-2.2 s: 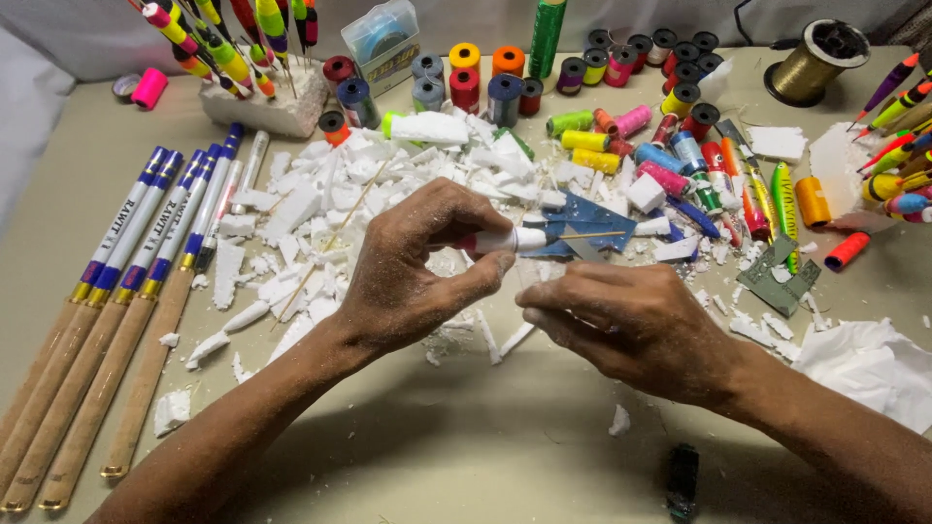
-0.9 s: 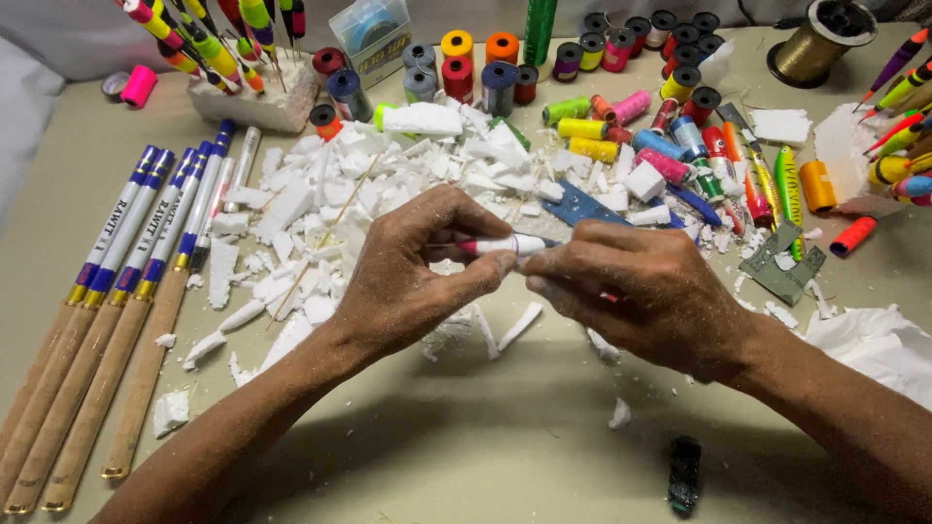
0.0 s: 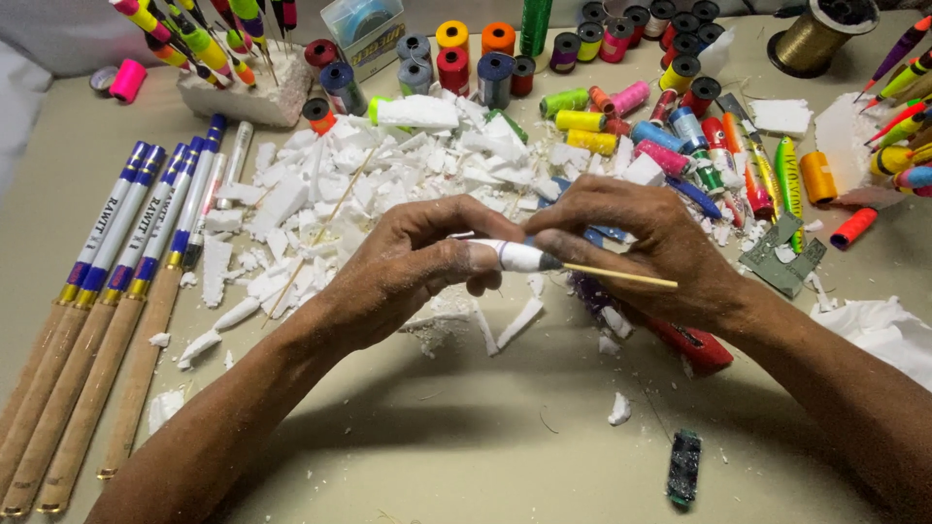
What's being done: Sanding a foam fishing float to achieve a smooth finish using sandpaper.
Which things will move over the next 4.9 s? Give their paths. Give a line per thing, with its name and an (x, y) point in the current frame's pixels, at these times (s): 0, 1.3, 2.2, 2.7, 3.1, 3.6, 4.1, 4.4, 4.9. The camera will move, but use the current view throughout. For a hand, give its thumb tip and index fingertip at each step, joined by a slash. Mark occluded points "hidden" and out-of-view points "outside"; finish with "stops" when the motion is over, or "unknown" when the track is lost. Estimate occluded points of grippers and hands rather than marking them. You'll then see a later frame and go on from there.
white foam fishing float on a wooden stick: (510, 256) (323, 115) (327, 128) (333, 143) (313, 168) (319, 166) (353, 181) (493, 225) (510, 234)
red utility knife: (673, 332) (726, 236) (722, 257) stops
dark green thread spool: (683, 467) (683, 467) (696, 413) (668, 296) (646, 205) (620, 95) stops
left hand: (495, 259)/(517, 251) (301, 129)/(315, 95) (298, 147)/(319, 115) (301, 160)/(325, 123) (279, 190)/(324, 154) (286, 188)/(328, 150) (325, 198)/(365, 170) (468, 236)/(485, 212) (495, 250)/(502, 217)
right hand: (545, 245)/(524, 229) (735, 267)/(732, 215) (711, 448)/(675, 383) unknown

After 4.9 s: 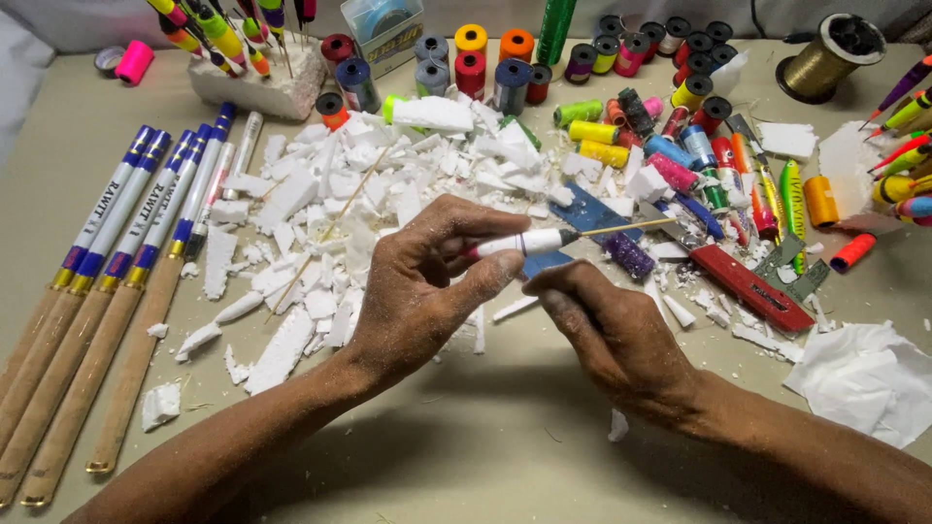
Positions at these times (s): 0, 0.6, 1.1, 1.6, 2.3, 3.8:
white foam fishing float on a wooden stick: (527, 243) (526, 265) (558, 306) (544, 286) (558, 314) (534, 292)
left hand: (512, 258)/(520, 226) (525, 279)/(516, 259) (543, 318)/(546, 296) (530, 307)/(527, 277) (538, 330)/(547, 309) (511, 306)/(526, 288)
right hand: (547, 306)/(530, 289) (565, 306)/(559, 286) (589, 252)/(578, 236) (559, 302)/(534, 286) (584, 258)/(568, 238) (591, 255)/(572, 235)

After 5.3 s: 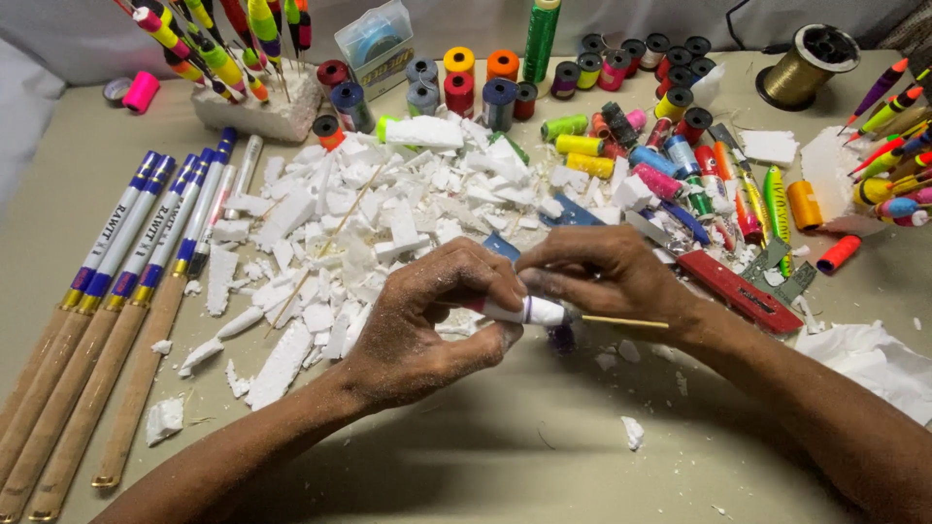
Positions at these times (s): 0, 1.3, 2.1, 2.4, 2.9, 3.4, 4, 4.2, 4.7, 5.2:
white foam fishing float on a wooden stick: (529, 310) (498, 267) (512, 286) (498, 273) (527, 312) (506, 278) (520, 301) (521, 305) (502, 289) (519, 306)
purple thread spool: (561, 335) (561, 335) (561, 335) (561, 335) (561, 335) (569, 349) (579, 367) (537, 391) (398, 431) (293, 478)
left hand: (514, 326)/(516, 304) (486, 289)/(487, 265) (503, 307)/(496, 277) (489, 292)/(488, 273) (507, 324)/(516, 309) (499, 300)/(488, 270) (494, 319)/(507, 300) (500, 324)/(509, 303) (482, 309)/(492, 288) (508, 322)/(509, 299)
right hand: (533, 282)/(515, 273) (519, 343)/(498, 325) (528, 303)/(514, 295) (527, 318)/(507, 307) (547, 257)/(529, 249) (525, 314)/(500, 300) (546, 269)/(534, 259) (545, 257)/(531, 248) (555, 243)/(546, 228) (543, 243)/(527, 227)

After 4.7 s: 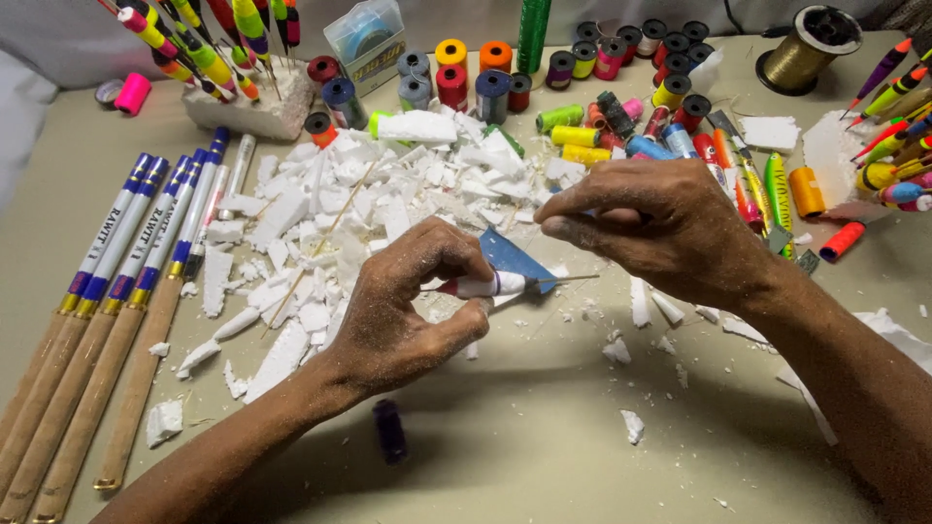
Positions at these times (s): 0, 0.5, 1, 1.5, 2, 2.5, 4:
white foam fishing float on a wooden stick: (495, 284) (513, 301) (494, 261) (509, 293) (489, 286) (499, 307) (469, 214)
purple thread spool: (390, 431) (285, 480) (285, 480) (285, 480) (285, 480) (285, 480) hidden
left hand: (476, 305)/(485, 284) (502, 318)/(502, 295) (489, 280)/(479, 257) (490, 308)/(499, 290) (468, 297)/(486, 281) (487, 320)/(507, 288) (467, 230)/(479, 202)
right hand: (548, 236)/(539, 221) (537, 236)/(521, 220) (516, 321)/(498, 304) (548, 254)/(533, 237) (547, 242)/(537, 221) (530, 250)/(519, 235) outside

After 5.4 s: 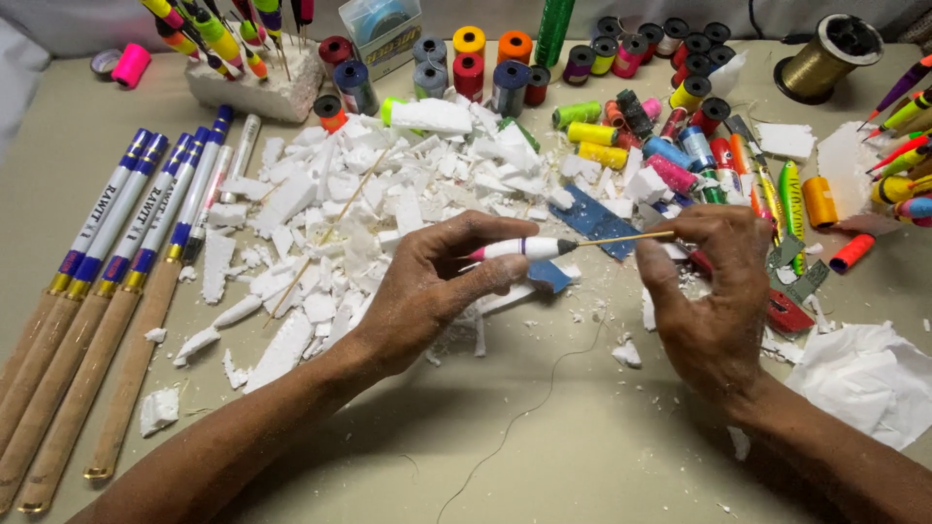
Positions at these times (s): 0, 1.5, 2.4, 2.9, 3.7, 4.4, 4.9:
white foam fishing float on a wooden stick: (523, 249) (534, 268) (536, 309) (536, 298) (501, 305) (516, 274) (529, 309)
left hand: (524, 262)/(537, 236) (527, 283)/(528, 264) (527, 317)/(536, 304) (529, 310)/(533, 287) (485, 312)/(513, 290) (506, 282)/(512, 209) (517, 319)/(548, 292)
right hand: (650, 246)/(655, 237) (607, 257)/(589, 282) (583, 241)/(578, 224) (559, 246)/(549, 240) (580, 232)/(571, 217) (564, 238)/(558, 230) (567, 232)/(564, 224)

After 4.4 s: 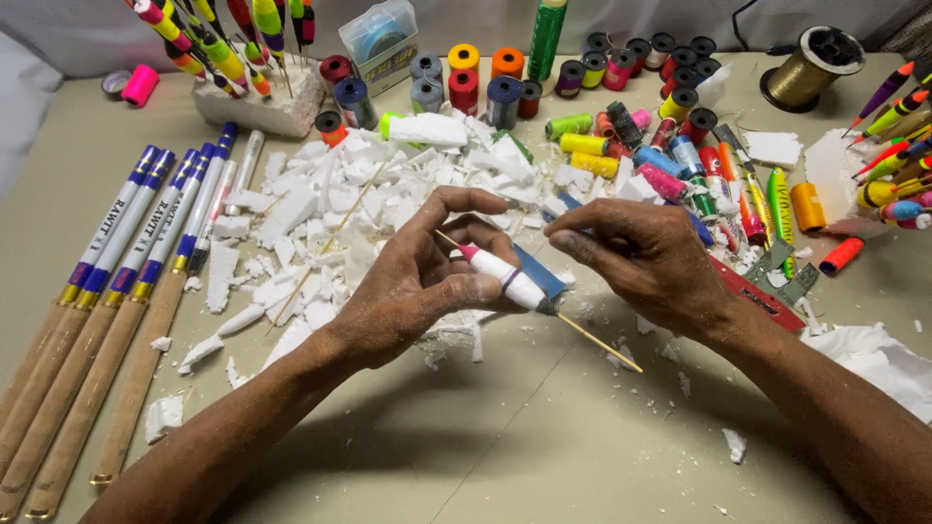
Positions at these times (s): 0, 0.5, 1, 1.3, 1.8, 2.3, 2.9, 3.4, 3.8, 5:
white foam fishing float on a wooden stick: (508, 278) (520, 311) (480, 268) (486, 276) (487, 220) (503, 244) (494, 249) (501, 263) (509, 278) (548, 310)
left hand: (497, 285)/(503, 216) (509, 320)/(539, 295) (467, 284)/(502, 259) (472, 279)/(502, 265) (475, 243)/(488, 205) (497, 262)/(505, 231) (504, 271)/(493, 233) (506, 286)/(493, 262) (518, 300)/(505, 267) (523, 297)/(524, 307)
right hand: (556, 243)/(550, 236) (559, 238)/(556, 230) (617, 198)/(609, 200) (593, 220)/(585, 215) (569, 235)/(560, 209) (510, 283)/(515, 276) (524, 288)/(523, 283) (524, 280)/(537, 276) (550, 289)/(538, 281) (582, 306)/(571, 301)

